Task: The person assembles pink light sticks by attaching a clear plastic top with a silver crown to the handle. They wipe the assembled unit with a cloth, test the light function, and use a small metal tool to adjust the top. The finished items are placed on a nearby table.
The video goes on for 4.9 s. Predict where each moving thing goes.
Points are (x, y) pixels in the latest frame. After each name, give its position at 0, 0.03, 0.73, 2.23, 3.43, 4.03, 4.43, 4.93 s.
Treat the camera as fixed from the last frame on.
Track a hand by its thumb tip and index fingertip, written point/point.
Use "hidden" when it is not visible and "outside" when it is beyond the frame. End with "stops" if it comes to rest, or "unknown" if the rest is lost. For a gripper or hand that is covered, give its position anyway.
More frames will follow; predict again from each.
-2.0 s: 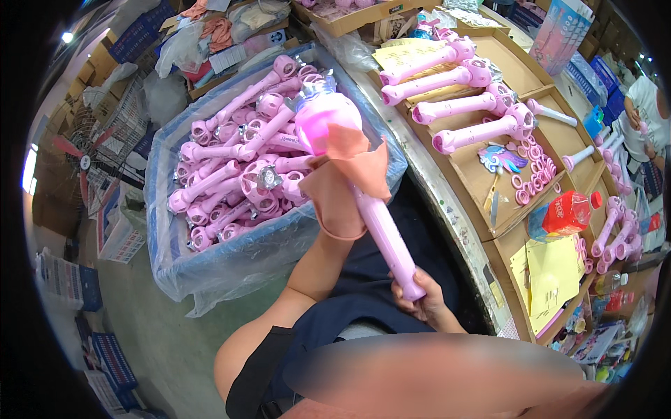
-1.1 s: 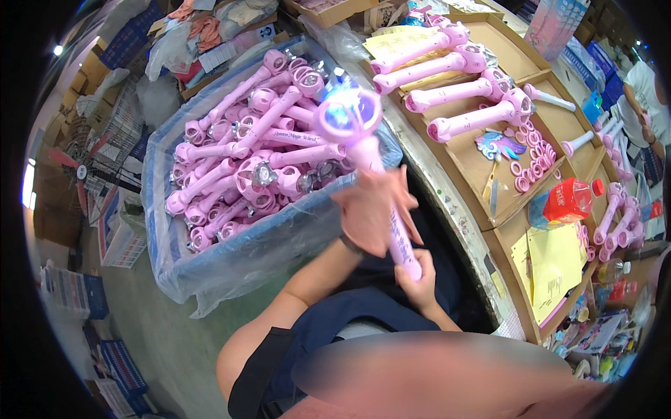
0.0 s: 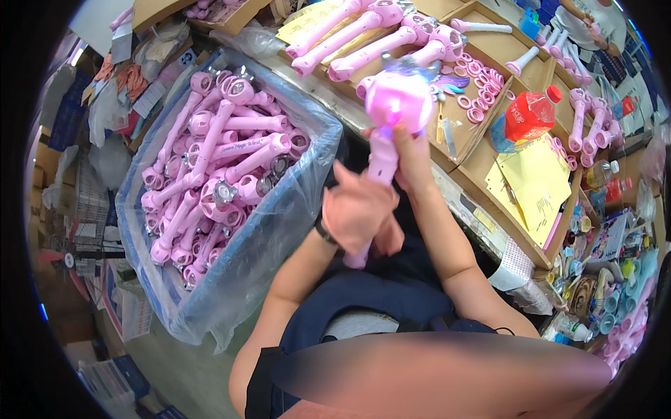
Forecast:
pink light-up wand: (384, 162) (378, 164) (411, 152) (440, 149) (369, 195) (369, 197) (372, 199) (379, 206)
peach wiping cloth: (360, 209) (359, 200) (369, 219) (352, 209) (324, 193) (320, 198) (315, 195) (316, 192)
left hand: (393, 203)/(376, 188) (395, 200)/(379, 186) (408, 219)/(401, 219) (322, 177)/(381, 177) (330, 153)/(346, 141) (304, 152)/(340, 139) (317, 146)/(346, 142) (326, 145)/(351, 138)
right hand: (388, 118)/(395, 93) (384, 121)/(397, 92) (427, 91)/(416, 87) (465, 101)/(440, 99) (375, 221)/(386, 177) (366, 211)/(381, 206) (368, 211)/(383, 219) (391, 195)/(378, 221)

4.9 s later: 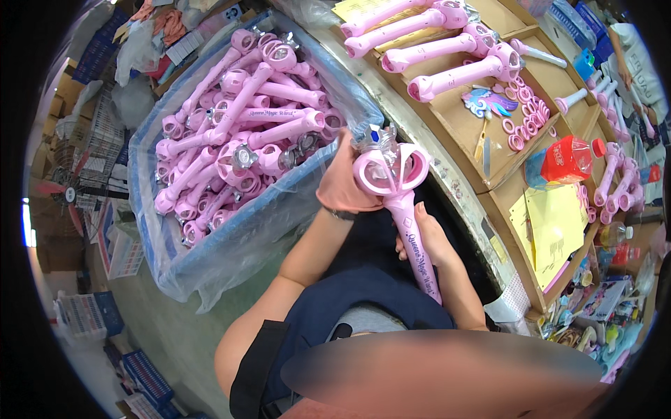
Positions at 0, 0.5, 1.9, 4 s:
pink light-up wand: (403, 209) (406, 214) (383, 167) (410, 172)
peach wiping cloth: (343, 180) (352, 185) (346, 153) (383, 189)
left hand: (365, 135)/(391, 133) (412, 189)/(417, 162) (320, 97)/(380, 97) (414, 183)/(417, 176)
right hand: (417, 201)/(396, 223) (392, 228)/(398, 224) (424, 229)/(385, 237) (410, 187)/(403, 186)

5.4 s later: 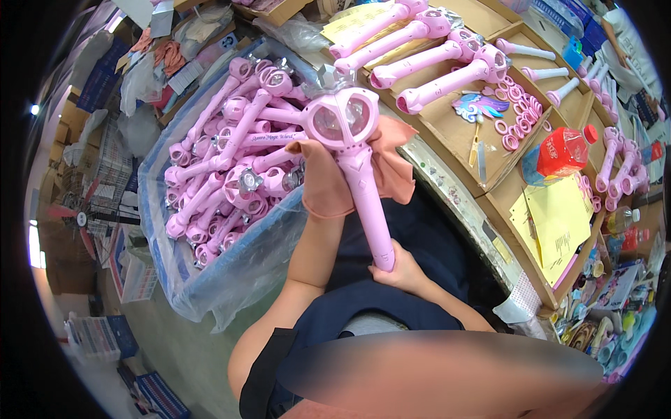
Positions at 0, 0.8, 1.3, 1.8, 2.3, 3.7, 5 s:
pink light-up wand: (360, 173) (375, 181) (380, 176) (361, 174) (360, 194) (371, 192) (379, 196)
peach wiping cloth: (338, 176) (353, 188) (365, 203) (347, 183) (360, 201) (352, 194) (348, 204)
small metal screwdriver: hidden hidden hidden (539, 228) (535, 219) (484, 193) (454, 205)
left hand: (300, 128)/(362, 130) (358, 152)/(395, 163) (397, 190)/(395, 194) (340, 143)/(372, 141) (340, 144)/(377, 143) (357, 147)/(388, 142) (384, 189)/(376, 172)
right hand: (370, 269)/(376, 249) (372, 271)/(379, 251) (374, 269)/(383, 249) (374, 278)/(382, 253) (530, 220)/(534, 227) (455, 190)/(464, 170) (436, 208)/(432, 206)

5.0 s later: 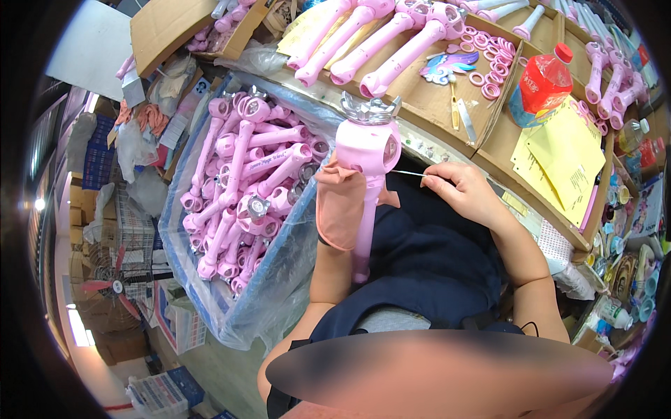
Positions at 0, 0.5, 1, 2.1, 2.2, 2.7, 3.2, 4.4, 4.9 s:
pink light-up wand: (370, 186) (372, 187) (337, 159) (369, 151) (371, 154) (359, 165) (373, 159) (385, 189) (355, 191)
peach wiping cloth: (343, 202) (345, 203) (322, 179) (355, 188) (366, 191) (333, 185) (367, 197) (358, 197) (334, 203)
small metal screwdriver: (421, 175) (418, 174) (402, 191) (416, 219) (416, 219) (418, 223) (418, 223) (408, 126) (392, 191)
left hand: (373, 178)/(360, 165) (391, 199)/(373, 174) (270, 155)/(355, 119) (384, 168)/(373, 163) (387, 173)/(384, 162) (284, 160)/(373, 138) (399, 187)/(398, 178) (372, 178)/(389, 157) (320, 144)/(363, 137)
right hand: (427, 181)/(425, 180) (424, 186)/(427, 178) (396, 236)/(399, 204) (395, 236)/(416, 224) (395, 237)/(416, 224) (399, 244)/(418, 228) (398, 241)/(417, 225) (385, 151)/(405, 116) (428, 190)/(430, 180)

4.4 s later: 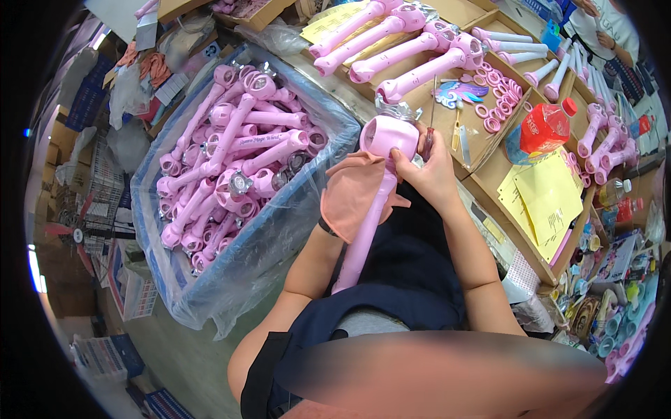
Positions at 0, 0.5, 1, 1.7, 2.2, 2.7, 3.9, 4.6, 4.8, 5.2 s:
pink light-up wand: (380, 191) (353, 185) (365, 191) (369, 193) (351, 176) (365, 143) (334, 150) (340, 158) stops
peach wiping cloth: (353, 193) (329, 193) (336, 193) (339, 199) (328, 186) (354, 181) (305, 152) (306, 154) (308, 157) (306, 160)
small metal screwdriver: (430, 134) (407, 189) (422, 173) (421, 184) (443, 192) (399, 227) (517, 200) hidden hidden hidden
left hand: (372, 177)/(391, 161) (331, 132)/(372, 136) (377, 201)/(381, 183) (381, 196)/(380, 181) (358, 146)/(365, 127) (379, 168)/(378, 151) (282, 114)/(322, 117) (279, 105)/(338, 129) (278, 105)/(335, 114) (262, 118)/(301, 97)
right hand: (389, 155)/(412, 128) (421, 200)/(424, 192) (430, 181)/(433, 171) (427, 189)/(429, 185) (428, 202)/(433, 200) (370, 238)/(393, 224) (514, 191)/(523, 196) (381, 244)/(383, 199) (382, 249)/(384, 202) (411, 228)/(371, 223)

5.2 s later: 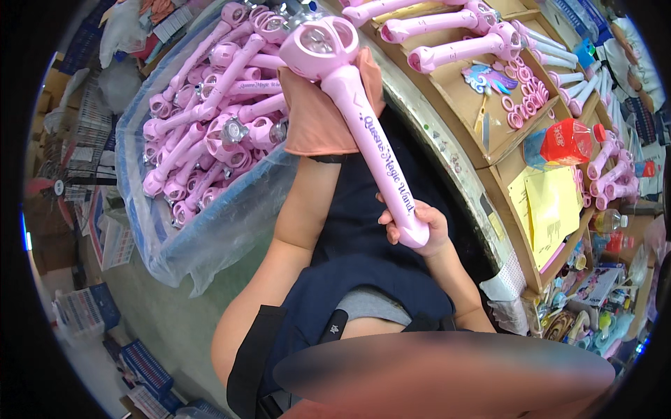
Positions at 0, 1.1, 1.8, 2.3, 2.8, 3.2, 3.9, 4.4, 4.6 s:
pink light-up wand: (364, 124) outside outside stops
pink light-up wand: (236, 68) (236, 68) (236, 75) (238, 74) (238, 58) (272, 125) (399, 106) (346, 127) (341, 118)
peach wiping cloth: (320, 115) (199, 190) (205, 184) (185, 183) (216, 183) (250, 127) (383, 112) (328, 151) (342, 166)
left hand: (277, 60)/(326, 44) (175, 178)/(189, 155) (200, 167)/(209, 157) (201, 157)/(186, 153) (231, 159)/(220, 166) (242, 108)/(244, 89) (406, 88)/(404, 88) (366, 129)/(357, 130) (390, 163)/(384, 144)
right hand: (423, 211)/(379, 196) outside (234, 83)/(246, 62) (240, 92)/(241, 72) (230, 75)/(239, 71) (346, 192)/(339, 148) (417, 196)/(435, 170) (388, 212)/(396, 187) (378, 211)/(389, 183)

